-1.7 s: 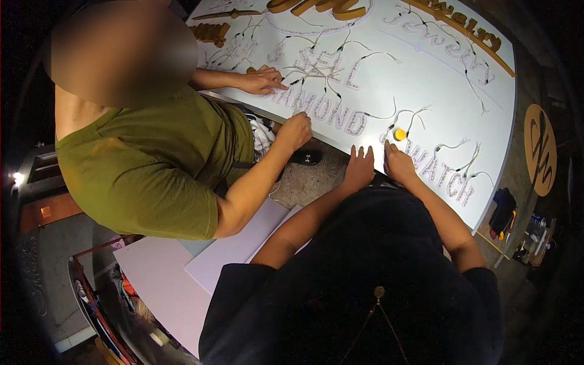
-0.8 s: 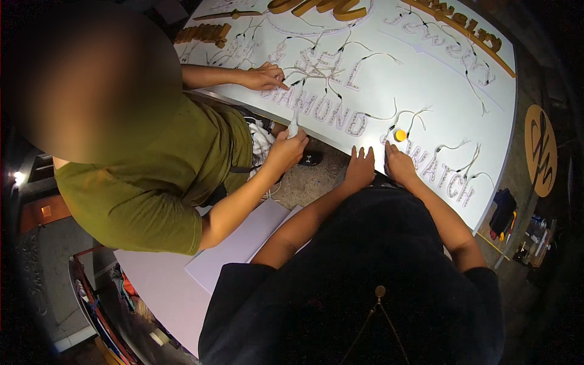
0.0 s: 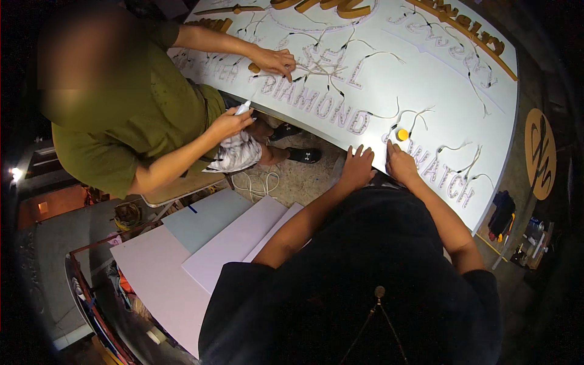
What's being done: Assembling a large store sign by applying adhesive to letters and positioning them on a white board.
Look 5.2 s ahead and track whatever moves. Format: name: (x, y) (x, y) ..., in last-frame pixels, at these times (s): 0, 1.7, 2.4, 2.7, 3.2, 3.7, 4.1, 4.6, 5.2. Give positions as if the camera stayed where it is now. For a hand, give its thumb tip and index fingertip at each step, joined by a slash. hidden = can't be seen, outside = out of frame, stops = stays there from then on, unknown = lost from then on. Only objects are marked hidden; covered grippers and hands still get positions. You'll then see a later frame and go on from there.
left hand: (373, 172)/(370, 153) (304, 119)/(297, 101) (304, 119)/(297, 101) (303, 118)/(297, 101) (302, 118)/(294, 100) (309, 110)/(299, 95) (309, 112)/(301, 96) stops
right hand: (392, 162)/(391, 141) (308, 111)/(301, 96) (320, 108)/(315, 96) (317, 108)/(313, 97) (313, 107)/(314, 102) (312, 107)/(314, 100) (314, 109)/(314, 100) (315, 110)/(315, 100) (320, 104)/(316, 92)

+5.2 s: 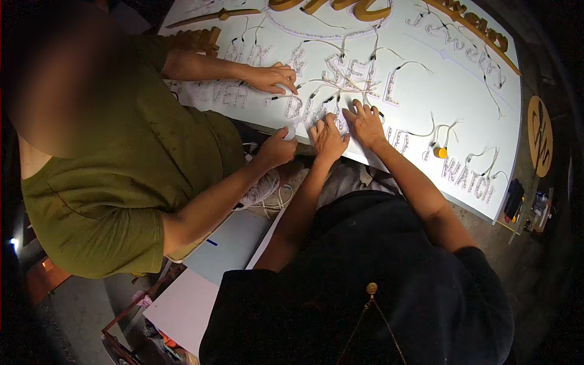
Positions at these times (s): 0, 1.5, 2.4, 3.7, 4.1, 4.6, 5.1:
left hand: (347, 136)/(334, 116) (352, 133)/(346, 116) (350, 140)/(343, 119) (330, 158)/(326, 153) (334, 156)/(326, 153) (337, 162)/(328, 147) (335, 162)/(327, 150)
right hand: (353, 123)/(346, 109) (364, 129)/(355, 113) (359, 120)/(353, 110) (405, 172)/(408, 174) stops

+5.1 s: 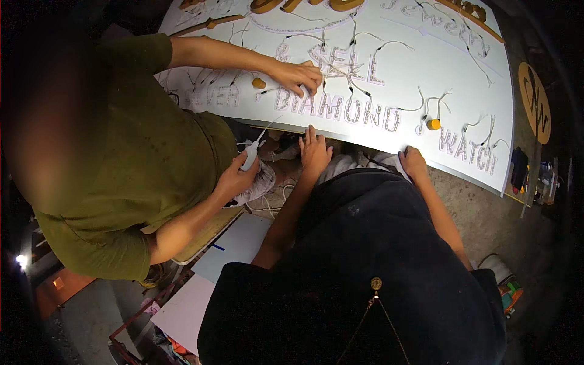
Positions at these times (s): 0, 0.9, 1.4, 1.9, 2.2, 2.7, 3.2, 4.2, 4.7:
left hand: (330, 148)/(321, 138) (318, 137)/(303, 119) (315, 122)/(301, 103) (314, 120)/(304, 102) (315, 120)/(304, 104) (316, 119)/(305, 104) (311, 118)/(296, 102) stops

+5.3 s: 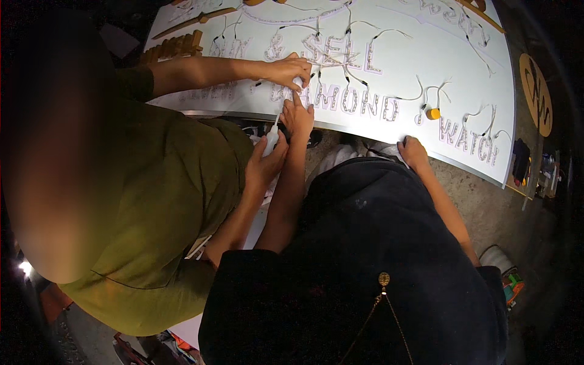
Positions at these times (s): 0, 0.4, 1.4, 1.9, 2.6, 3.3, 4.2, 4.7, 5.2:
left hand: (311, 108)/(294, 94) (320, 122)/(304, 107) (330, 139)/(319, 120) stops

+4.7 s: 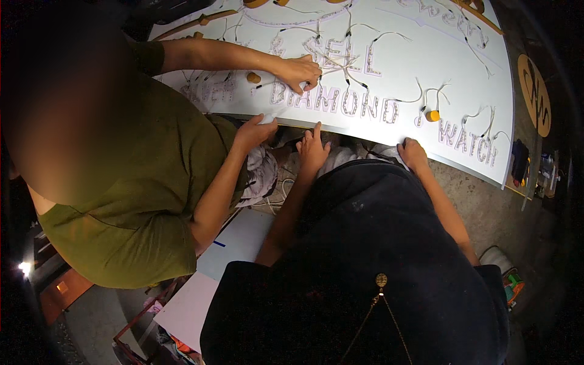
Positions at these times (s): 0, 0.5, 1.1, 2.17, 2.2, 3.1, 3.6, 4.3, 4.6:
left hand: (328, 144)/(317, 122) (328, 144)/(318, 123) (328, 145)/(318, 123) (338, 120)/(325, 99) (338, 120)/(325, 99) (364, 124)/(362, 103) (367, 125)/(362, 103) stops

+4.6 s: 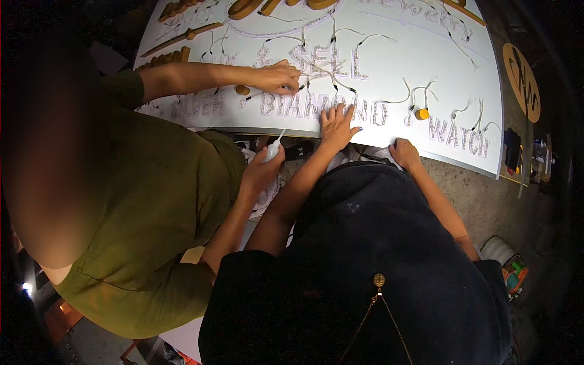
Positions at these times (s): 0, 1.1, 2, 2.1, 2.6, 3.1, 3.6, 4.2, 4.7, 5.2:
left hand: (360, 129)/(352, 107) (357, 127)/(348, 104) (351, 133)/(346, 108) (351, 134)/(346, 109) (357, 152)/(350, 132) (358, 152)/(351, 133) (360, 150)/(353, 133) (363, 155)/(352, 132) stops

